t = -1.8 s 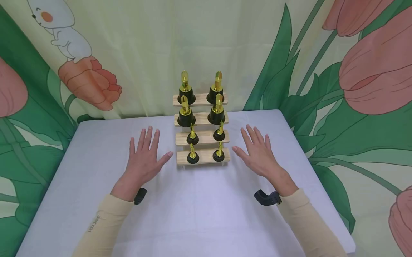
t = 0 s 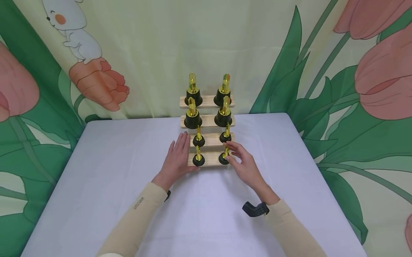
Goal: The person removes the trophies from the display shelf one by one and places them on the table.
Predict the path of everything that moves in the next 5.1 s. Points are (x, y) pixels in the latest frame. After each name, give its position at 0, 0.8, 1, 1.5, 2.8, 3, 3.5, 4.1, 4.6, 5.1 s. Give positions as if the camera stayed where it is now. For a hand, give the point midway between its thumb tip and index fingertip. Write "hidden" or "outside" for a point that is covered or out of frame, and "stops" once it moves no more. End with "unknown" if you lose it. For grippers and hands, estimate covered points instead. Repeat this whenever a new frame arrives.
small gold trophy with black base: (225, 156) (224, 155) (224, 156) (223, 156) (213, 167) (210, 170) (202, 182) (196, 190) stops
right hand: (228, 150) (228, 150) (227, 150) (226, 150) (213, 164) (210, 168) (200, 180) (193, 190) stops

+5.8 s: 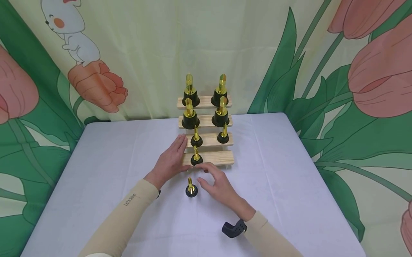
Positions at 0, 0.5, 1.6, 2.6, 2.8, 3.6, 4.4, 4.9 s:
small gold trophy with black base: (196, 158) (196, 158) (196, 158) (197, 159) (198, 159) (206, 164) (208, 178) (207, 183)
right hand: (198, 173) (203, 160) (197, 154) (196, 155) (197, 155) (206, 160) (208, 175) (206, 181)

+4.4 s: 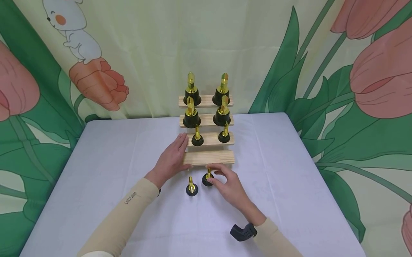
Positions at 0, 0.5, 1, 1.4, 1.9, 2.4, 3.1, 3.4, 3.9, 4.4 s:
small gold trophy with black base: (209, 177) (208, 182) (208, 186) stops
right hand: (209, 174) (207, 180) (208, 184) (207, 187) (215, 174) (221, 160) (228, 143) (231, 135) (229, 129) (227, 128)

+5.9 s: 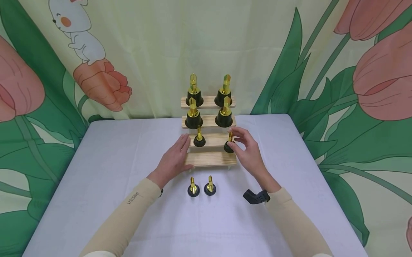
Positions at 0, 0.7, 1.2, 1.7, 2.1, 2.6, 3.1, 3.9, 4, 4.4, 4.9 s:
small gold trophy with black base: (230, 143) (228, 154) (227, 165) (228, 176) (226, 179) stops
right hand: (232, 136) (231, 147) (229, 158) (231, 169) (228, 173) (226, 177) (226, 179) (230, 172) (230, 170) (226, 159) (220, 146)

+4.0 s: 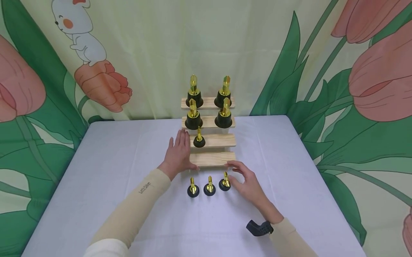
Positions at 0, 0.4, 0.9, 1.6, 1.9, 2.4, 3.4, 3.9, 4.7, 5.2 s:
small gold trophy with black base: (199, 138) (199, 138) (199, 138) (199, 138) (199, 138) (199, 138) (199, 138) (199, 139) (203, 140) (208, 141)
right hand: (230, 170) (226, 160) (220, 146) (213, 139) (210, 137) (203, 133) (200, 132) (201, 132) (205, 134) (210, 133)

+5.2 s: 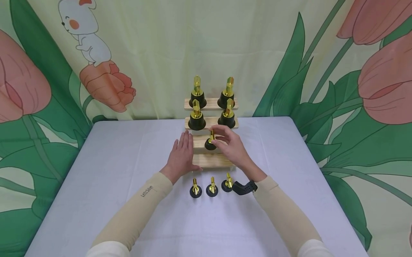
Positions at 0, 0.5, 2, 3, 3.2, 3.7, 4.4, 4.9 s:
small gold trophy with black base: (211, 141) (216, 145) (239, 166) (242, 175) (243, 177) stops
right hand: (213, 134) (220, 139) (244, 159) (246, 170) (247, 173) (247, 176) (250, 170) (251, 160)

